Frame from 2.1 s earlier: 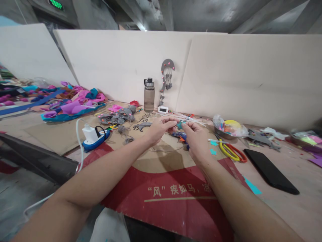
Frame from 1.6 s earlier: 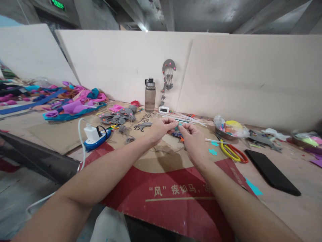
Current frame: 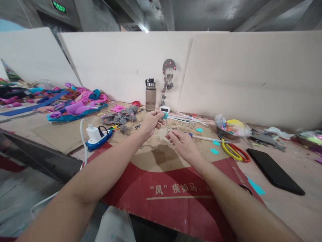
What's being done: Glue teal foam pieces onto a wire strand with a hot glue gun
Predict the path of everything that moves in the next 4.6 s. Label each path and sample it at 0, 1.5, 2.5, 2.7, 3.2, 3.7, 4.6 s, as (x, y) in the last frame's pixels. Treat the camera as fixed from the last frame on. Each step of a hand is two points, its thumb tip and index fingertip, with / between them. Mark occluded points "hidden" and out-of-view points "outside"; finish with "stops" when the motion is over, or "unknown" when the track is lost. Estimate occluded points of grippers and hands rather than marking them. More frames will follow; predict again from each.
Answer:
blue hot glue gun: (188, 135) (185, 119) stops
right hand: (172, 132)/(169, 137) (178, 126)/(180, 127) stops

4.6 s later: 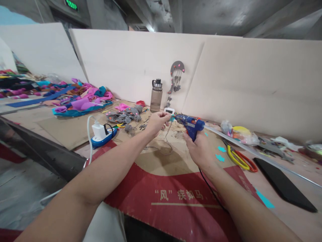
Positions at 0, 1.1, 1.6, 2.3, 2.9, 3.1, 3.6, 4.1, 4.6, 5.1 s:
blue hot glue gun: (192, 124) (193, 124) (193, 124) (193, 125) (193, 124) (197, 123) (193, 124) (193, 124) (194, 125) (192, 135)
left hand: (172, 116)/(170, 118) (172, 116)/(171, 118) (172, 116)/(171, 118) (172, 115)/(171, 118) (172, 116)/(171, 118) (172, 116)/(172, 118) (172, 116)/(170, 119) (172, 116)/(171, 119) (172, 116)/(171, 119) (178, 119)/(175, 120)
right hand: (185, 132)/(186, 130) (185, 132)/(187, 130) (186, 132)/(187, 131) (185, 132)/(187, 130) (186, 132)/(187, 131) (188, 130)/(189, 133) (186, 132)/(187, 135) (186, 132)/(187, 132) (186, 132)/(187, 134) (185, 137)/(190, 142)

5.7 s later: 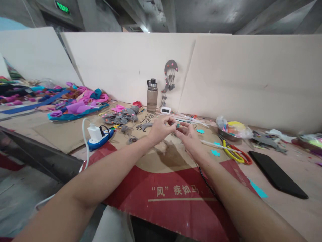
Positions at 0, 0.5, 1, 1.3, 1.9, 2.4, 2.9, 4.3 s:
left hand: (174, 125)/(175, 125) (176, 122)/(174, 123) (178, 127)/(178, 127) (179, 122)/(177, 124) (182, 124)/(180, 126) (183, 126)/(183, 126) (182, 124)/(178, 127) (181, 128)/(178, 130)
right hand: (175, 130)/(180, 124) (178, 129)/(181, 128) (176, 129)/(182, 124) (178, 129)/(185, 122) (183, 125)/(183, 128) stops

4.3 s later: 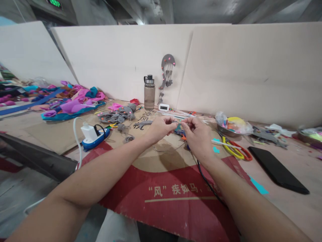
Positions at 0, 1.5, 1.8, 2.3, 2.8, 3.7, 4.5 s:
left hand: (179, 125)/(176, 127) (169, 122)/(170, 122) (171, 118)/(172, 123) (163, 119)/(160, 123) (171, 117)/(170, 122) (165, 111)/(167, 115) (178, 128)/(179, 128)

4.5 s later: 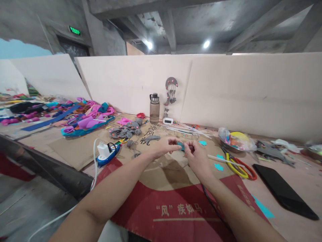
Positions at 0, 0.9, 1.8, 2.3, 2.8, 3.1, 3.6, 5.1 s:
teal foam piece on a thin strand: (181, 145) (180, 148) (180, 149) (177, 143) (155, 123) (147, 121) (152, 121) (169, 130)
blue hot glue gun: hidden hidden hidden hidden (187, 149) (187, 149) (187, 151) (187, 137)
left hand: (182, 148)/(182, 146) (180, 148)/(179, 147) (183, 148)/(180, 148) (174, 141)/(176, 142) (154, 121)/(152, 123) (145, 120)/(145, 121) (151, 119)/(150, 120) (168, 128)/(167, 129)
right hand: (185, 144)/(185, 148) (183, 145)/(183, 143) (183, 147)/(183, 149) (182, 148)/(180, 146) (174, 154)/(172, 158) (173, 155)/(171, 160) (187, 149)/(190, 155) (182, 146)/(183, 145)

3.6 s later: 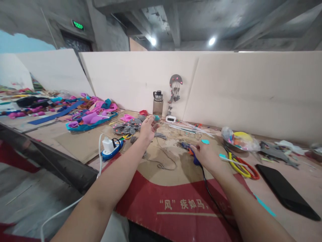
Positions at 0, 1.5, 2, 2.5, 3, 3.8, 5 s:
teal foam piece on a thin strand: (156, 118) (173, 127) stops
blue hot glue gun: (190, 149) (192, 135) stops
left hand: (155, 116)/(155, 117) (172, 125)/(171, 126) stops
right hand: (190, 147)/(193, 153) (186, 143)/(187, 142) (186, 143)/(187, 142) (186, 143)/(187, 142) (186, 143)/(187, 142) (186, 143)/(187, 141) (186, 143)/(186, 139)

